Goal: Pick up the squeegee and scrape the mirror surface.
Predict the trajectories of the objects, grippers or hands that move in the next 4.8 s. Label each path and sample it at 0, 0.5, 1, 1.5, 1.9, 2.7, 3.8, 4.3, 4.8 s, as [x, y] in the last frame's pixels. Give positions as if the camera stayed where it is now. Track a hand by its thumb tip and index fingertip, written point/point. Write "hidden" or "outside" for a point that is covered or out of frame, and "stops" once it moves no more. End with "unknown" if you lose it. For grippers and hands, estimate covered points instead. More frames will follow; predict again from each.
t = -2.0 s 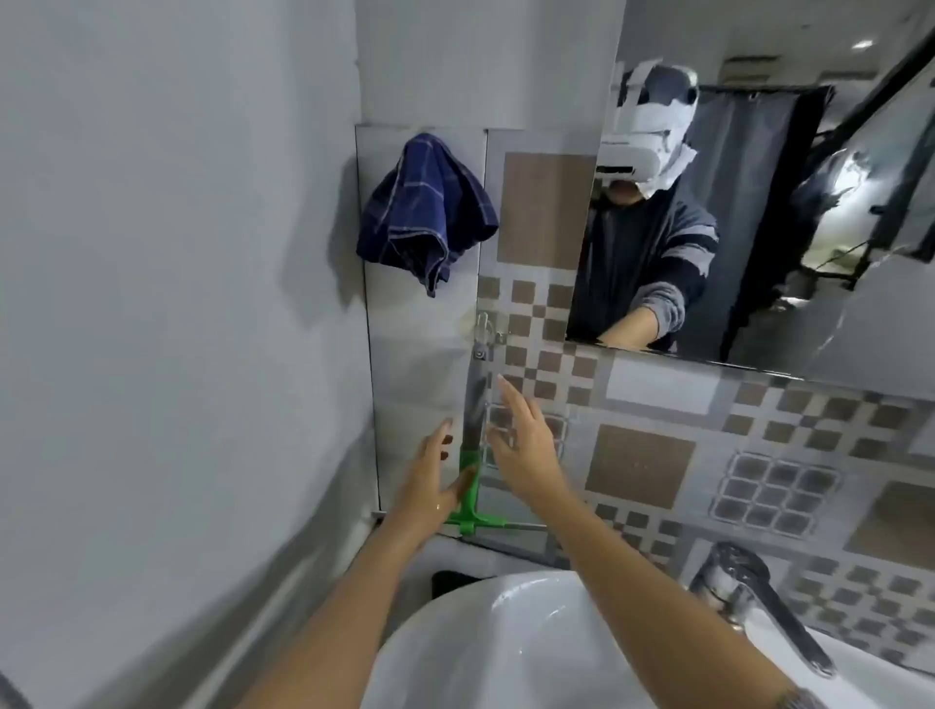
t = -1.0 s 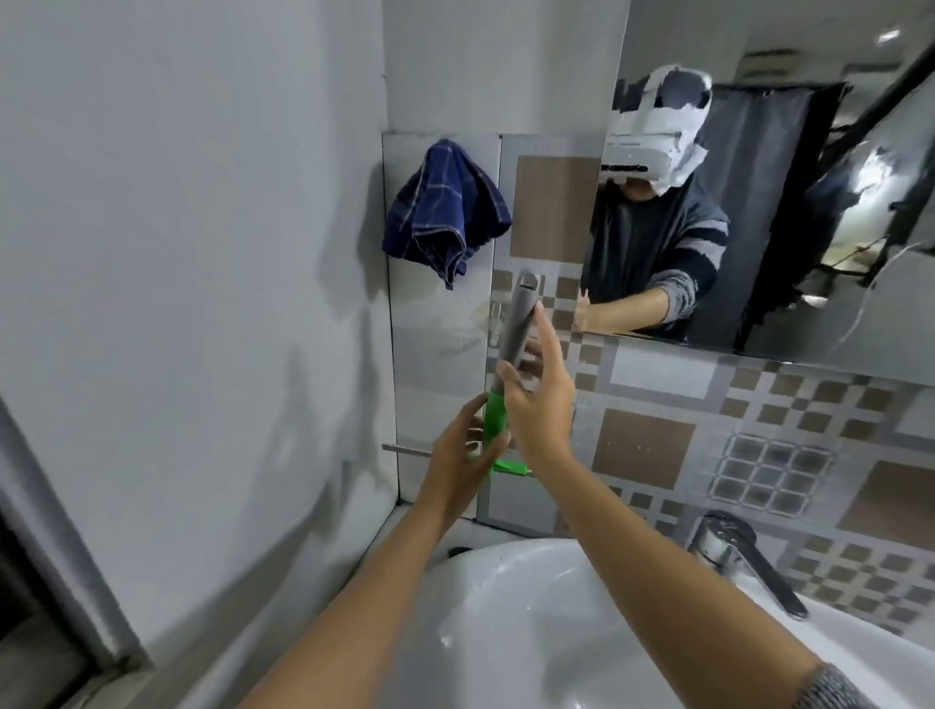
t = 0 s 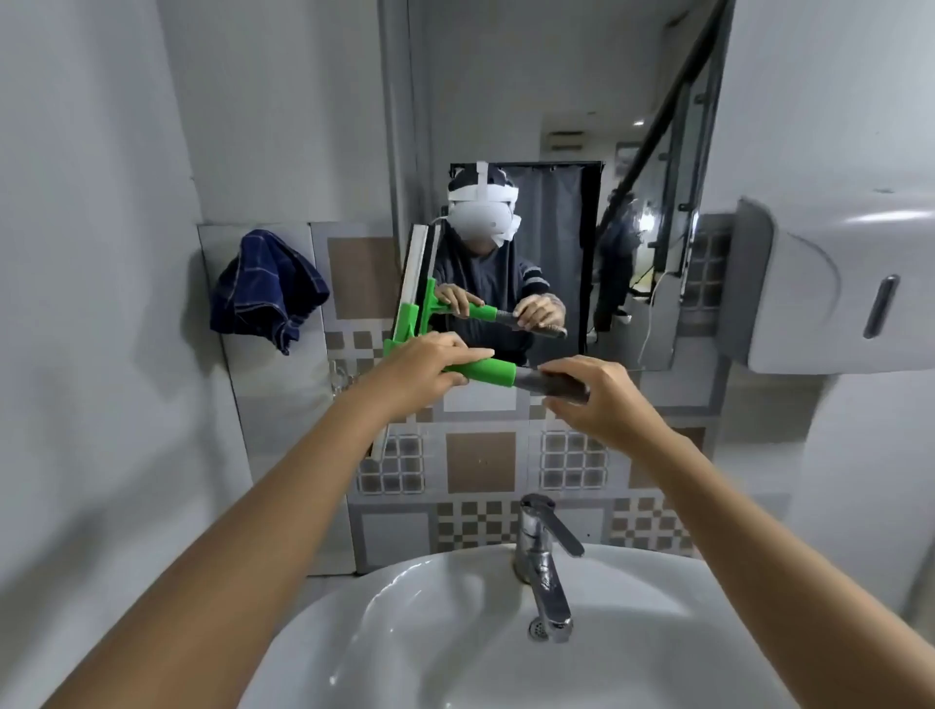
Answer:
green and grey squeegee: [482, 370] [532, 196] [489, 13] outside outside outside outside [608, 58] [497, 60]
left hand: [467, 372]/[494, 341] [516, 209]/[506, 162] [471, 208]/[448, 164] [448, 198]/[423, 162] [446, 195]/[417, 155] [446, 201]/[416, 160] [443, 204]/[419, 161] [443, 208]/[418, 160] [448, 221]/[422, 163]
right hand: [547, 404]/[539, 371] [557, 226]/[558, 184] [516, 34]/outside outside outside outside [674, 49]/[694, 40] [590, 98]/[606, 109] [494, 103]/[527, 85]

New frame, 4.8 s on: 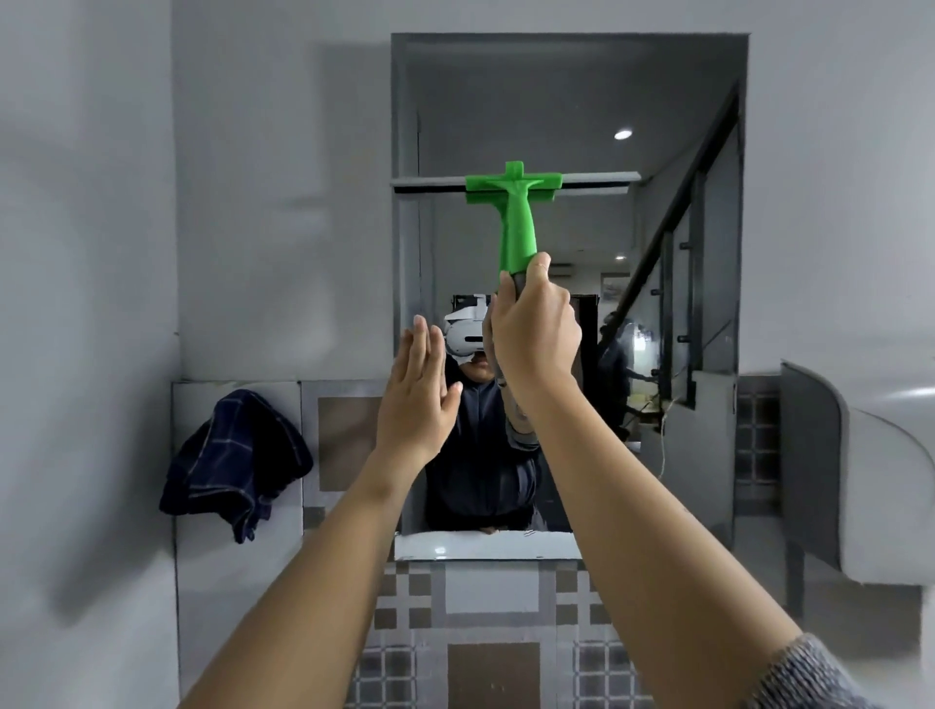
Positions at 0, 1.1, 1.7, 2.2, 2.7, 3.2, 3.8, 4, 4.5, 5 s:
green and grey squeegee: [517, 234] [591, 262] [679, 315] [636, 379] [536, 349] [480, 277] [536, 305] [554, 321] [611, 343] [658, 390]
left hand: [457, 380]/[430, 323] [472, 409]/[437, 356] [467, 416]/[435, 359] [469, 426]/[436, 361] [462, 442]/[433, 377] [461, 463]/[431, 404] [468, 466]/[431, 413] [470, 467]/[433, 411] stops
right hand: [512, 272]/[545, 253] [615, 288]/[621, 246] [696, 363]/[715, 322] [624, 421]/[655, 404] [514, 386]/[553, 370] [485, 316]/[514, 283] [563, 341]/[574, 293] [587, 358]/[592, 310] [642, 377]/[644, 333] [680, 441]/[699, 395]

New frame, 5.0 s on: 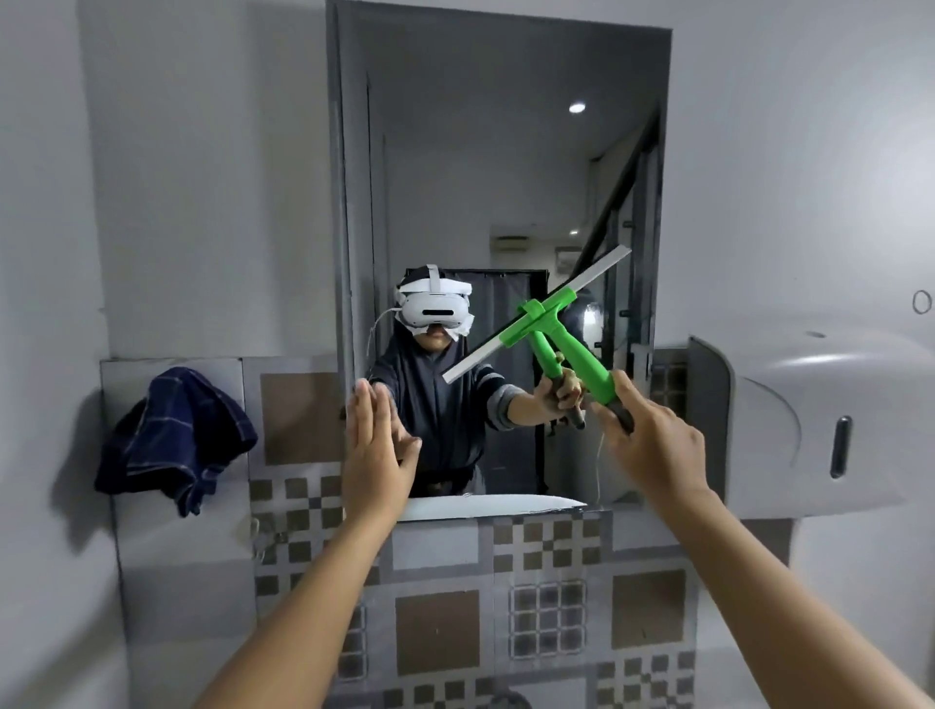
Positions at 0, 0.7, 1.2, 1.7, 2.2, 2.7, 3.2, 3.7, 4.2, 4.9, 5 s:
green and grey squeegee: [581, 363] [584, 415] [528, 433] [474, 406] [438, 392] [448, 399] [471, 390] [536, 402] [579, 440] [573, 493] [559, 501]
left hand: [418, 442]/[373, 385] [398, 454]/[371, 392] [389, 458]/[372, 396] [386, 466]/[369, 408] [383, 463]/[367, 414] [396, 477]/[368, 430] [403, 481]/[365, 438] [403, 479]/[366, 436] [385, 381]/[363, 336] [381, 372]/[368, 319] [380, 374]/[368, 319]
right hand: [598, 408]/[615, 367] [583, 459]/[610, 427] [502, 462]/[499, 479] [446, 437]/[459, 439] [417, 431]/[459, 410] [454, 449]/[483, 411] [492, 434]/[502, 390] [570, 455]/[573, 403] [598, 500]/[615, 457] [559, 536]/[563, 542] [538, 539]/[536, 559]

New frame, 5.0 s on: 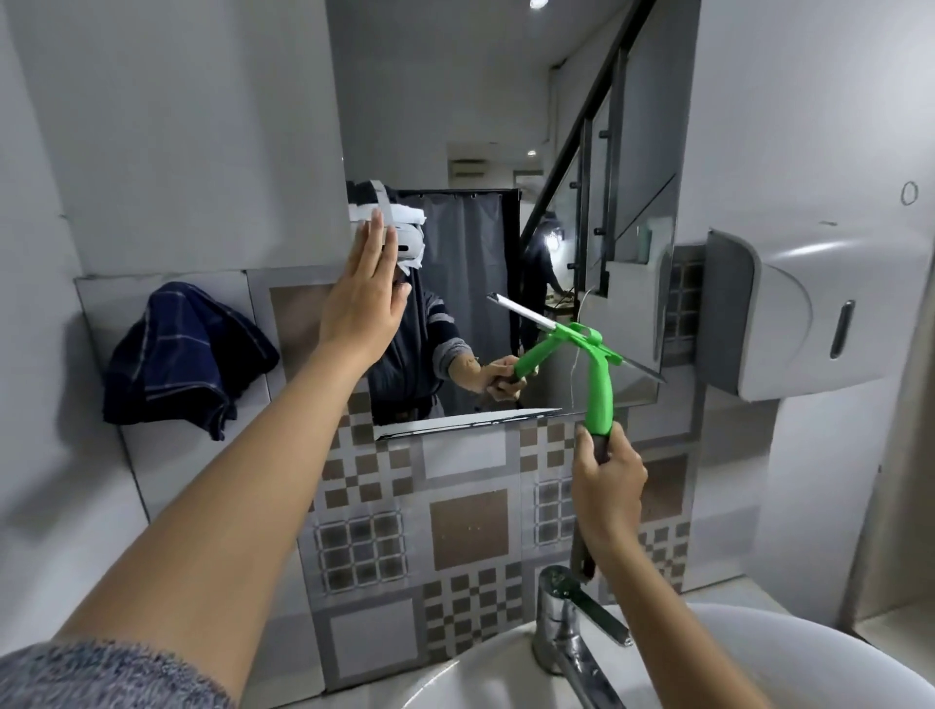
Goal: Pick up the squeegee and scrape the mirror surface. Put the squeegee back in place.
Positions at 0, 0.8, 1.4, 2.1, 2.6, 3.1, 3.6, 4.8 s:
green and grey squeegee: [600, 395] [496, 468] [489, 488] [513, 467] [446, 494] [276, 518] [241, 591] [293, 637]
left hand: [405, 281]/[388, 219] [397, 316]/[387, 253] [397, 338]/[389, 278] [480, 433]/[473, 383] [417, 496]/[431, 438] [285, 530]/[265, 471] [278, 586]/[254, 544] [311, 659]/[291, 611]
right hand: [581, 431]/[581, 449] [479, 517]/[499, 493] [485, 538]/[511, 500] [520, 515]/[532, 463] [472, 495]/[440, 454] [336, 478]/[347, 410] [257, 513]/[321, 425] [291, 609]/[316, 529]

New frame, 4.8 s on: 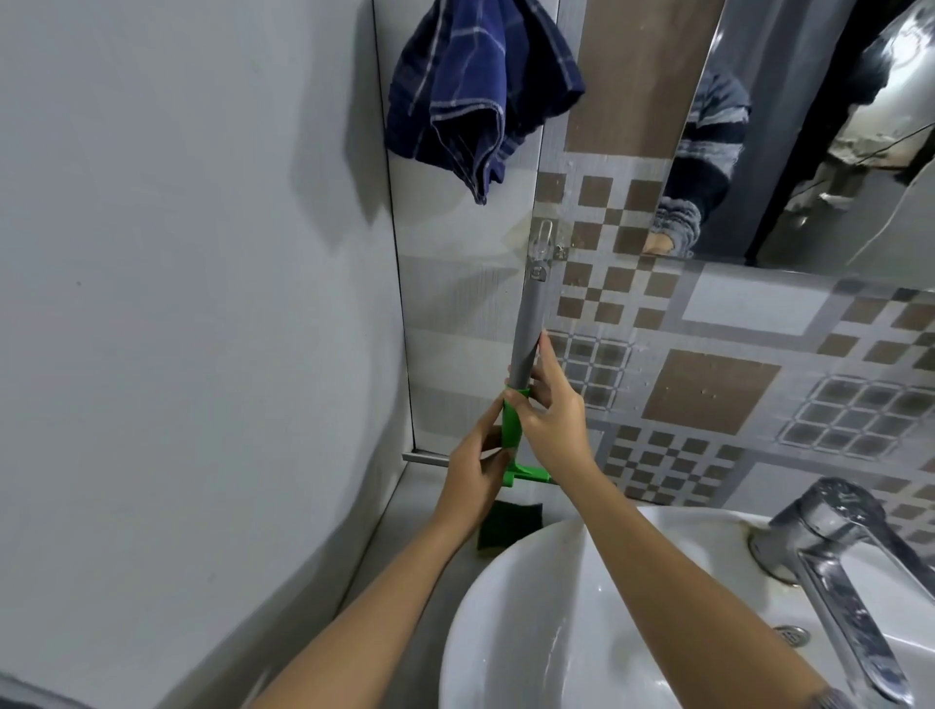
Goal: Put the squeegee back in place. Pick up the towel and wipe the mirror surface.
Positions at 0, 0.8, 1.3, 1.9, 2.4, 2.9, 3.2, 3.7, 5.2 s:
dark blue plaid towel: [479, 88] [479, 88] [481, 84] outside outside hidden outside outside hidden
left hand: [515, 443]/[506, 396] [411, 35]/outside outside outside outside unknown
right hand: [507, 395]/[543, 332] [532, 135]/[563, 78] [515, 56]/[517, 7] outside outside unknown

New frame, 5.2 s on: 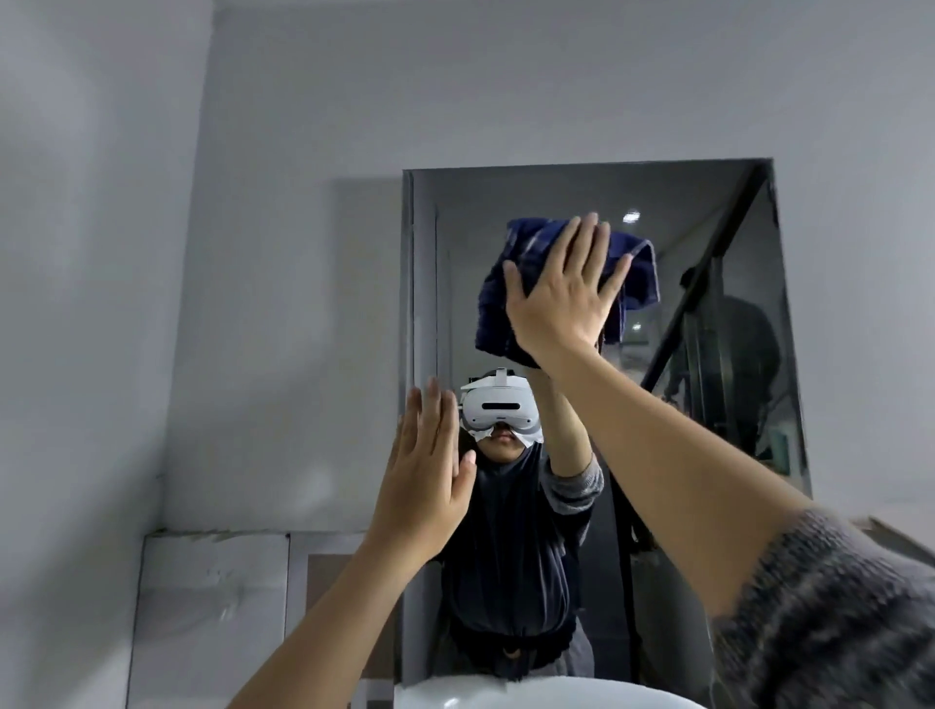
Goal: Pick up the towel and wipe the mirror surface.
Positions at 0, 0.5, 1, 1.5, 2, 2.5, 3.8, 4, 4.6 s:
dark blue plaid towel: [562, 289] [582, 335] [684, 419] [467, 396] [727, 438] [687, 493] [556, 632] [477, 699] outside
left hand: [470, 451]/[447, 389] [469, 477]/[446, 414] [481, 514]/[453, 446] [479, 593]/[449, 517] [482, 591]/[451, 513] [449, 397]/[440, 342] [467, 446]/[452, 394] [464, 463]/[449, 406] [469, 488]/[452, 432]
right hand: [510, 262]/[577, 218] [541, 358]/[543, 284] [645, 381]/[729, 363] [419, 417]/[435, 348] [671, 427]/[714, 362] [653, 449]/[737, 440] [494, 606]/[561, 558] outside/[426, 640] outside

